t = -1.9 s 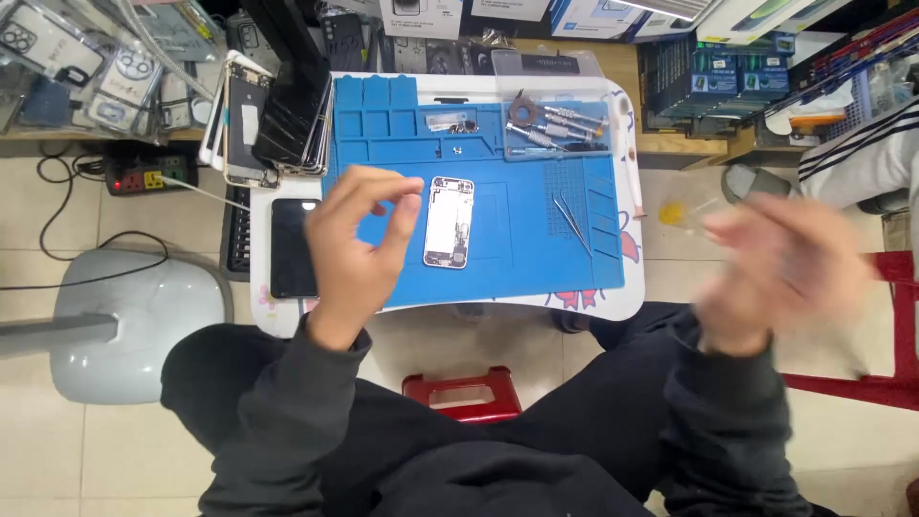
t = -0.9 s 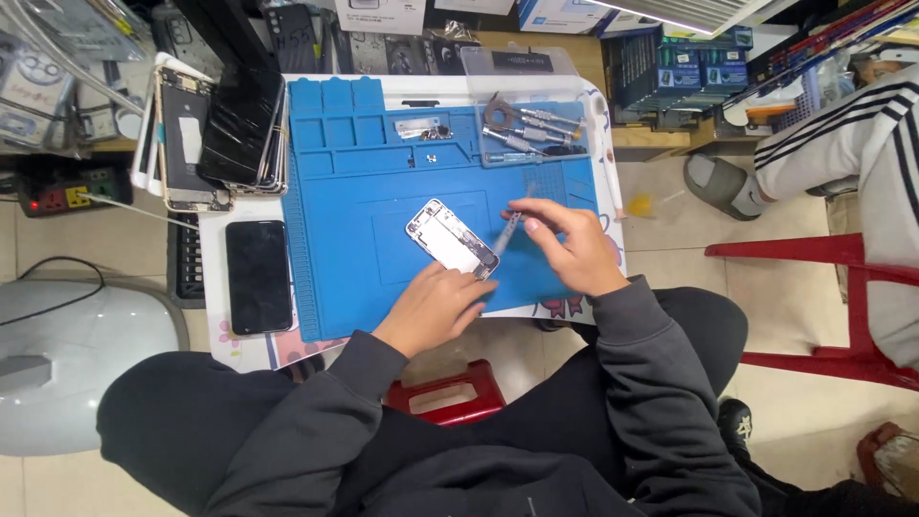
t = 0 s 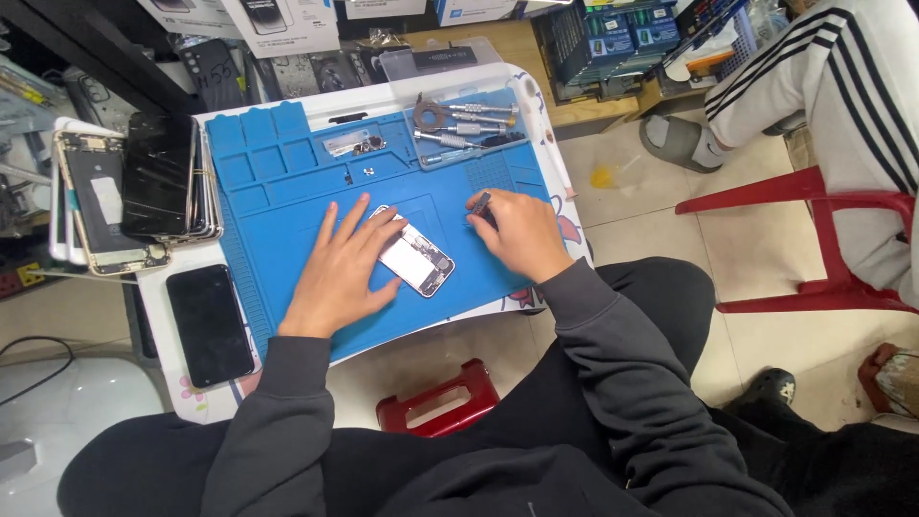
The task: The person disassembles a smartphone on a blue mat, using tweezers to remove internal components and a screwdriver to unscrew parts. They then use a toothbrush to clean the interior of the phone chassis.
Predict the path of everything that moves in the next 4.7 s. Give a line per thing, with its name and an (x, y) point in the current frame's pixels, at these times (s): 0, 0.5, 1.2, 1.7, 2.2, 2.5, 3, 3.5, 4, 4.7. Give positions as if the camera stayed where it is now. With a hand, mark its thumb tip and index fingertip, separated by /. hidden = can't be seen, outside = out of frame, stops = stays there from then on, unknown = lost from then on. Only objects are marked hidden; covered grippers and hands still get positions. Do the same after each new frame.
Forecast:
opened white phone chassis: (412, 253) (417, 259) (396, 274) (394, 276) (393, 277) (391, 278) (413, 249) stops
metal tweezers: (478, 205) (476, 201) (395, 215) (378, 220) (373, 219) (380, 220) (473, 232) (468, 237) (462, 235) (451, 260)
left hand: (395, 284)/(404, 228) (412, 285)/(413, 228) (369, 317)/(358, 270) (370, 309)/(358, 263) (372, 307)/(357, 263) (372, 307)/(369, 264) (390, 273)/(381, 235) (409, 265)/(415, 264) (401, 267)/(405, 271) (371, 296)/(375, 292)
right hand: (475, 217)/(473, 209) (465, 208)/(459, 204) (375, 223)/(369, 217) (358, 222)/(353, 221) (354, 223)/(350, 221) (359, 224)/(355, 223) (450, 238)/(446, 234) (441, 249)/(436, 247) stops

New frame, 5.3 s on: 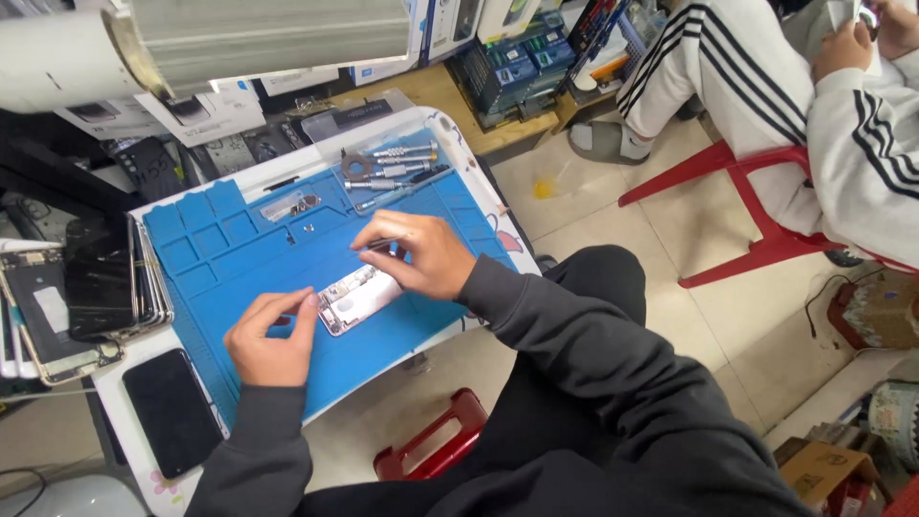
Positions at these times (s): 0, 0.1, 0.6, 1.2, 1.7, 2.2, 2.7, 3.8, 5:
metal tweezers: (383, 247) (397, 237) (391, 247) (388, 266) (389, 286) (385, 291) (385, 291) (386, 290) (381, 277)
right hand: (360, 251)/(355, 248) (379, 242)/(376, 236) (362, 248)/(353, 247) (351, 270)/(344, 272) (348, 291)/(343, 296) (349, 294)/(341, 300) (347, 295)/(339, 301) (345, 294)/(339, 302) (342, 288)/(342, 288)

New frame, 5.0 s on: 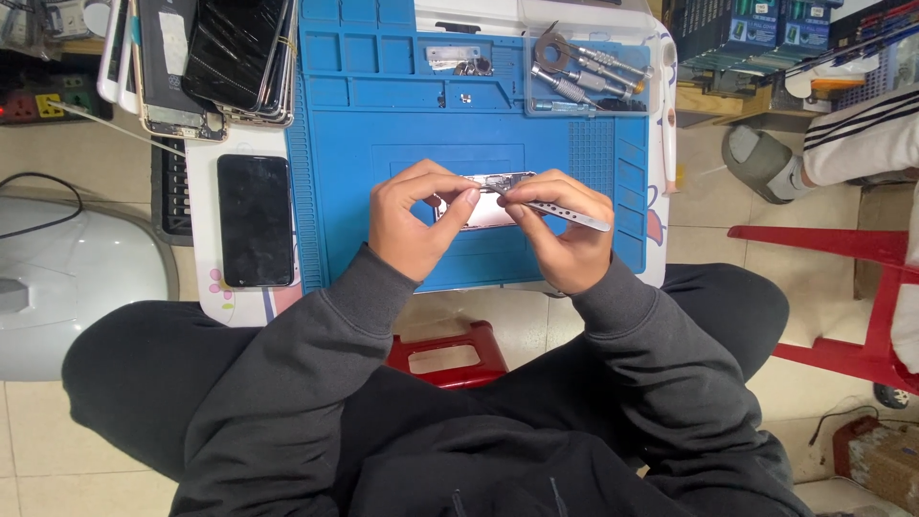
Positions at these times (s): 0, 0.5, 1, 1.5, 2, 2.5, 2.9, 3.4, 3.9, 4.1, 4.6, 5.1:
metal tweezers: (551, 208) (527, 213) (502, 219) (494, 219) (496, 221) (497, 221) (503, 216) (567, 188) (560, 183) stops
silver precision screwdriver: (597, 83) (597, 83) (597, 83) (597, 83) (597, 83) (597, 83) (597, 83) (597, 83) (597, 83) (599, 80) (637, 55) (546, 138)
left hand: (476, 190)/(480, 187) (434, 201)/(436, 175) (446, 207)/(451, 173) (453, 210)/(455, 170) (455, 210)/(454, 170) (454, 208)/(454, 170) (454, 209)/(455, 170) (446, 209)/(451, 172) (454, 209)/(454, 169) (454, 209)/(455, 169) (455, 210)/(456, 169) (447, 212)/(451, 172)
right hand: (506, 199)/(506, 199) (497, 212)/(495, 209) (472, 220)/(470, 219) (473, 223)/(469, 222) (472, 223)/(469, 224) (473, 223)/(472, 223) (478, 220)/(475, 219) (579, 181)/(563, 179) (627, 94)/(616, 96) (611, 85)/(613, 76) (641, 57)/(636, 53) (536, 146)/(530, 134)

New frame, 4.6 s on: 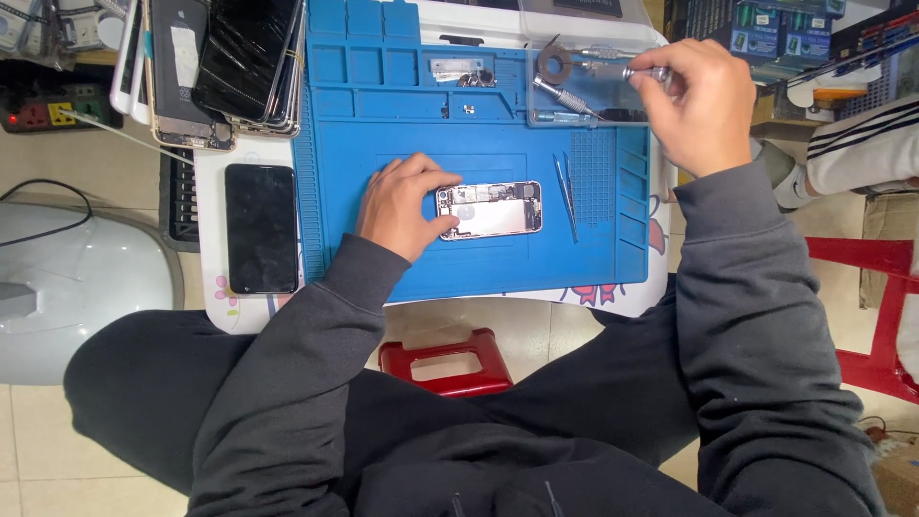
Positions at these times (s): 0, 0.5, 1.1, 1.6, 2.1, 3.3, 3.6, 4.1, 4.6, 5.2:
opened white phone chassis: (488, 210) (487, 211) (486, 213) (486, 211) (485, 212) (482, 209) (454, 206) (449, 207) (459, 203) (484, 199)
silver precision screwdriver: (636, 72) (546, 152) (489, 213) (483, 221) (481, 224) (461, 229) hidden hidden hidden hidden
left hand: (457, 221)/(458, 181) (449, 223)/(453, 184) (448, 220)/(453, 181) (452, 220)/(456, 183) (452, 221)/(457, 184) (454, 222)/(457, 182) (455, 210)/(458, 184) (450, 211)/(458, 186) (441, 215)/(457, 183) (439, 213)/(456, 187)
right hand: (640, 73)/(635, 69) (536, 160)/(530, 148) (476, 227)/(473, 214) (471, 230)/(467, 219) (470, 233)/(465, 221) (441, 225)/(477, 229) (458, 214)/(466, 222) (463, 215)/(464, 226) (427, 228)/(449, 226) (442, 231)/(440, 224)

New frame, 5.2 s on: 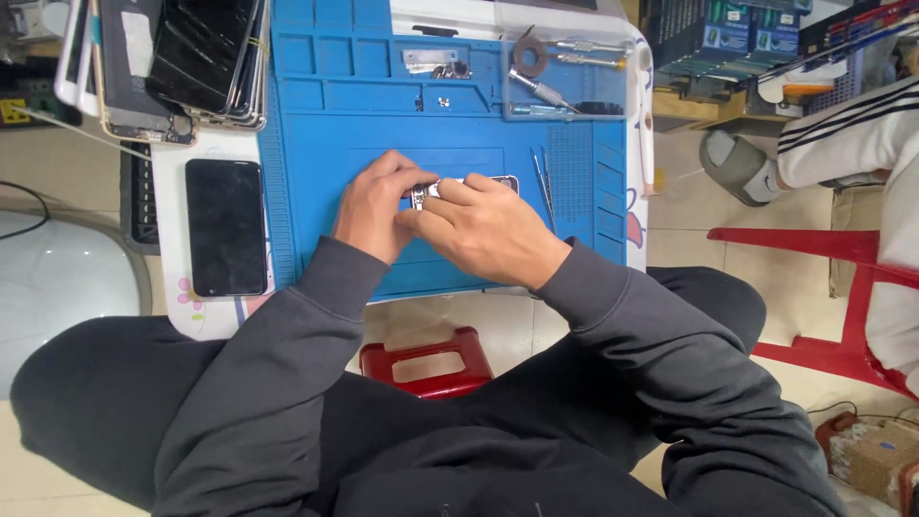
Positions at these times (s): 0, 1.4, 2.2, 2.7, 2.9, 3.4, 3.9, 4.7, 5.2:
silver precision screwdriver: hidden (446, 219) (494, 179) (545, 158) (555, 141) (539, 179) stops
left hand: (417, 209)/(433, 182) (431, 216)/(433, 180) (449, 205)/(445, 201) (451, 188)/(453, 182) (454, 188)/(458, 177) (459, 199)/(465, 198) (461, 197)/(467, 195) (461, 201)/(465, 198) (466, 195)/(473, 193)
right hand: (418, 226)/(417, 219) (440, 218)/(436, 202) (476, 186)/(491, 151) (508, 154)/(545, 110) (561, 130)/(544, 132) (514, 178)/(519, 170) (507, 182)/(509, 176) (496, 183)/(502, 181) (511, 182)/(511, 179)

